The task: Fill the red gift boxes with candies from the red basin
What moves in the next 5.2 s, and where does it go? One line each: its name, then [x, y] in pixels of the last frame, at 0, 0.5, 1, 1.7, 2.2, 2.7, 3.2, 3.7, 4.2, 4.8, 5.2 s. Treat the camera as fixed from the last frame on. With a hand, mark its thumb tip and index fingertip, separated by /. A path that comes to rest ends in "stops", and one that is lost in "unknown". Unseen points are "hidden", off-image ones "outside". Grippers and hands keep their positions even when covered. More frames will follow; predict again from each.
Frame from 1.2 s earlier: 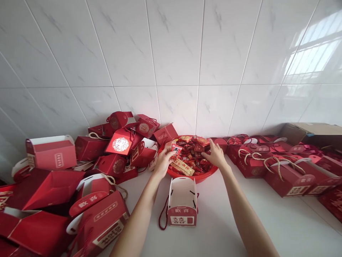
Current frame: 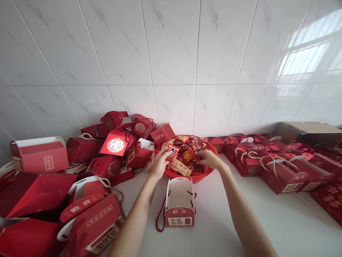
handful of red-wrapped candies: [173, 151] [174, 151] [177, 156] stops
left hand: [173, 151]/[172, 152] [178, 153]/[178, 149] [182, 156]/[180, 152] [179, 153]/[178, 150] [179, 153]/[178, 151] [179, 153]/[178, 150] [183, 158]/[180, 155] [177, 153]/[175, 151] [178, 153]/[176, 151] [178, 156]/[176, 151] [180, 154]/[177, 146]
right hand: [195, 164]/[197, 161] [188, 152]/[190, 155] [179, 163]/[178, 149] [199, 171]/[196, 160] [198, 158]/[199, 157] [192, 165]/[199, 157] [184, 154]/[187, 151] [201, 169]/[203, 164] [191, 171]/[189, 170] [188, 165]/[189, 160] [188, 152]/[198, 160]

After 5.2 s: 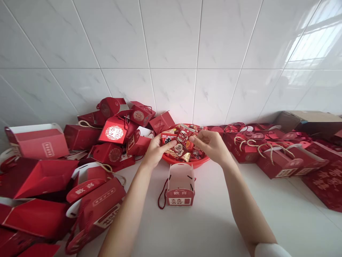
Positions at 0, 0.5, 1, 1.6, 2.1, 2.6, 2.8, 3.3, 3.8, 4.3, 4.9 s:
handful of red-wrapped candies: [176, 143] [180, 143] [174, 143] [177, 145] [179, 146] [174, 146] [172, 149] [159, 147] [168, 149] [158, 145] [176, 150]
left hand: [179, 141]/[177, 134] [183, 146]/[182, 137] [173, 135]/[173, 132] [180, 139]/[182, 137] [178, 139]/[180, 138] [177, 139]/[176, 137] [178, 143]/[177, 141] [167, 139]/[167, 137] [177, 140]/[176, 139] [164, 132]/[165, 135] [181, 144]/[183, 146]
right hand: [188, 138]/[198, 146] [189, 137]/[185, 136] [184, 146]/[182, 145] [184, 142]/[184, 146] [187, 153]/[189, 146] [190, 146]/[191, 139] [187, 149]/[188, 146] [185, 148]/[184, 142] [176, 153]/[182, 155] [183, 165]/[181, 166] [176, 151]/[183, 150]

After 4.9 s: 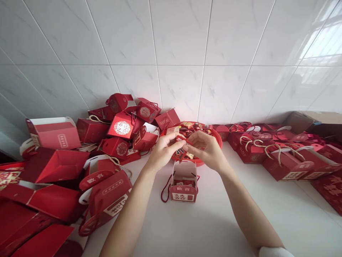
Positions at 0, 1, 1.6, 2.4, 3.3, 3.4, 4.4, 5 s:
red gift box with cord handles: [184, 183] [184, 183] [184, 183] [184, 183] [190, 190] [190, 190] [190, 193] [191, 195]
handful of red-wrapped candies: [181, 146] [191, 142] [189, 145] [187, 189] [187, 189] [187, 189] hidden hidden
left hand: [186, 140]/[188, 143] [192, 147]/[186, 153] [191, 149]/[191, 148] [177, 168]/[177, 170] [178, 186]/[179, 180] [178, 191]/[178, 181] [183, 183]/[184, 177] [194, 193]/[185, 188]
right hand: [182, 146]/[188, 146] [193, 135]/[199, 139] [189, 140]/[194, 140] [185, 162]/[183, 161] [197, 170]/[192, 170] [199, 172]/[194, 173] [194, 188]/[200, 182] [198, 189]/[191, 175]

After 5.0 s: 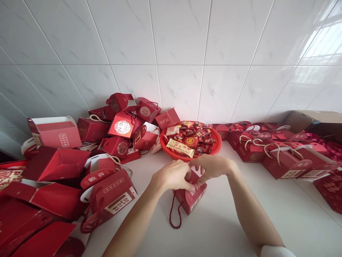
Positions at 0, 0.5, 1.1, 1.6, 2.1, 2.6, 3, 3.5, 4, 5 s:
red gift box with cord handles: [191, 192] [189, 192] [189, 189] [190, 189] [190, 187] [193, 187] [194, 186] [195, 185] [200, 188] [221, 179]
left hand: [193, 191]/[185, 186] [182, 186]/[184, 178] [187, 189]/[188, 177] [185, 185]/[188, 174] [179, 191]/[188, 174] [176, 181]/[186, 172] [178, 176]/[183, 169] [176, 180]/[178, 174] [191, 163]/[190, 159] [212, 169]/[207, 155]
right hand: [197, 187]/[191, 173] [198, 183]/[190, 174] [193, 184]/[190, 176] [200, 177]/[196, 173] [194, 184]/[191, 182] [197, 184]/[195, 181] [197, 184]/[195, 181] [198, 184]/[196, 179] [199, 169]/[200, 167] [213, 156]/[213, 157]

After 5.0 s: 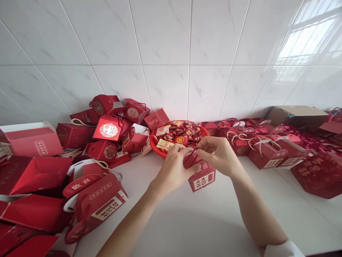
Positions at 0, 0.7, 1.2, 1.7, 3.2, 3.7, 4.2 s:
red gift box with cord handles: [201, 173] [204, 184] [210, 180] [260, 167] [250, 158] stops
red gift box with cord handles: [100, 203] [100, 203] [100, 203] [100, 203] [100, 203] [95, 207] [125, 191]
left hand: [199, 165]/[194, 152] [200, 177]/[198, 178] [213, 177]/[207, 163] [229, 229]/[230, 231] [223, 235]/[225, 236] [201, 247]/[216, 242] [106, 174]/[113, 172]
right hand: [199, 153]/[199, 154] [200, 166]/[202, 165] [212, 159]/[217, 160] [257, 144]/[262, 148] [237, 140]/[242, 139] [108, 211]/[99, 182] [133, 204]/[128, 171]

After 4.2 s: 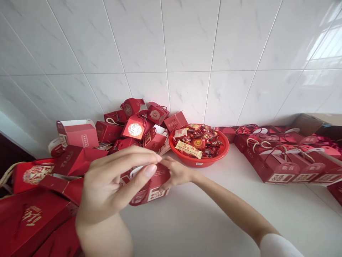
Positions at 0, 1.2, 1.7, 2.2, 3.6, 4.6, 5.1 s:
red gift box with cord handles: [150, 185] [192, 189] [190, 188] [191, 186] stops
red and gold candy packet: hidden hidden hidden hidden hidden [200, 146] [185, 135]
right hand: [158, 198]/[152, 167] [194, 175]/[198, 185] [199, 184]/[204, 183] [205, 194]/[207, 180] [201, 160]/[199, 157] [206, 144]/[202, 141] [201, 140]/[202, 138]

